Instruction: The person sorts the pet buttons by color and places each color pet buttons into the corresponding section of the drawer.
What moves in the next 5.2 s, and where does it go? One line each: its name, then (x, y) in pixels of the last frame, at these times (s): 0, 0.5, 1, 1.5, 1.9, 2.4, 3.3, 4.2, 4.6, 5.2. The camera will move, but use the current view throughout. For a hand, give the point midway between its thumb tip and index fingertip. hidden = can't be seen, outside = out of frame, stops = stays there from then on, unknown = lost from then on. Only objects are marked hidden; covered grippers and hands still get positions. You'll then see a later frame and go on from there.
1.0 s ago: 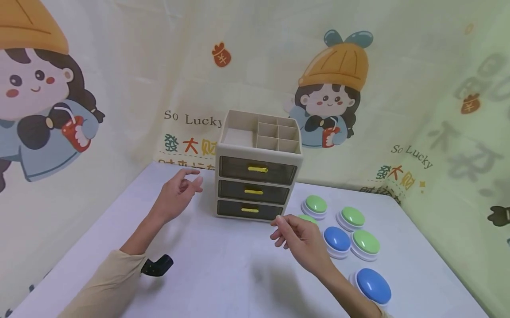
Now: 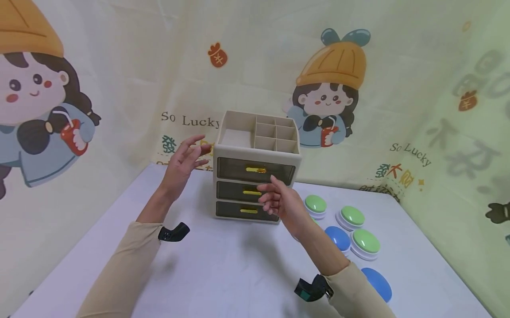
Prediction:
translucent drawer with yellow handle: (256, 170) (256, 170) (255, 170) (255, 173) (255, 180) (255, 189) (255, 200) stops
left hand: (201, 142) (211, 146) (210, 147) (210, 147) (211, 149) stops
right hand: (264, 185) (260, 173) (256, 172) (256, 178) (255, 187) (256, 200) (254, 229) (272, 253) (287, 248) (297, 233)

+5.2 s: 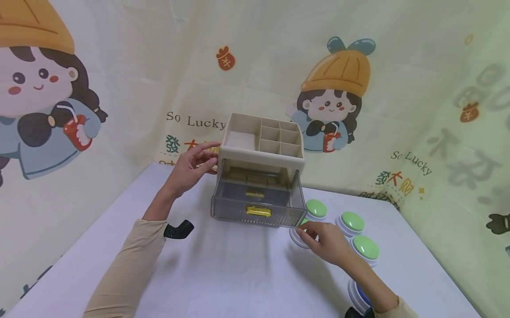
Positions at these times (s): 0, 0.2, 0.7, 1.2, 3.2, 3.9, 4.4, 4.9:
green pet button with white base: (302, 232) (302, 232) (302, 232) (307, 231) (324, 205) (332, 202) (328, 194) (320, 184)
right hand: (299, 237) (302, 231) (303, 227) (303, 231) (327, 201) (333, 195) (329, 191) (320, 180)

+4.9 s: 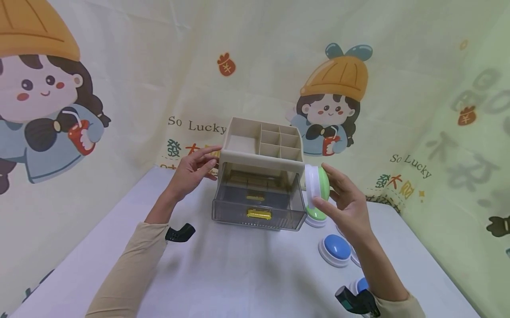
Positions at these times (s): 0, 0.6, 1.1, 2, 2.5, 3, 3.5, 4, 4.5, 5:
green pet button with white base: (317, 185) (296, 182) (280, 176) (255, 180) (248, 182) (240, 195) stops
right hand: (319, 182) (299, 177) (278, 176) (250, 178) (242, 182) (243, 179) (248, 180) (270, 176) (292, 172) (312, 168)

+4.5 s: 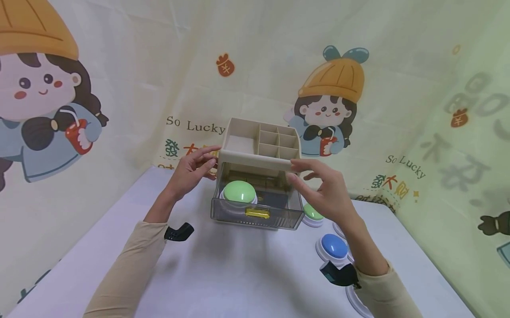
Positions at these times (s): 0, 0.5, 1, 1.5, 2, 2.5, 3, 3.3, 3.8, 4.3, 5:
green pet button with white base: (312, 215) (312, 215) (312, 215) (312, 215) (312, 215) (312, 215) (312, 215) (312, 215) (310, 212) (311, 211) (314, 202)
right hand: (291, 172) (310, 168) (322, 172) (327, 181) (324, 191) (314, 198) (311, 205) (311, 211) (310, 214) (311, 215) (315, 205)

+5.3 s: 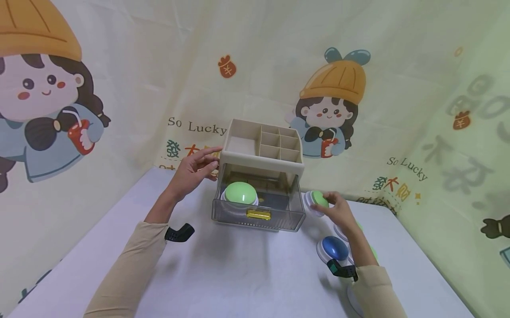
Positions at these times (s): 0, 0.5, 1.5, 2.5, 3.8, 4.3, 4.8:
green pet button with white base: (316, 202) (320, 199) (326, 190) (325, 180) (287, 185) (282, 190) (276, 201)
right hand: (319, 203) (324, 199) (328, 193) (326, 187) (291, 191) (284, 194) (286, 195)

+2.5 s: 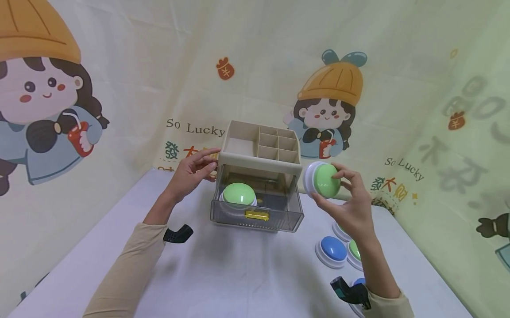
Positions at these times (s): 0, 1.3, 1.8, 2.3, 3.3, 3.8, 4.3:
green pet button with white base: (323, 180) (285, 185) (280, 190) (274, 201) stops
right hand: (324, 187) (289, 191) (282, 194) (285, 195) (266, 232) (243, 252) (233, 264)

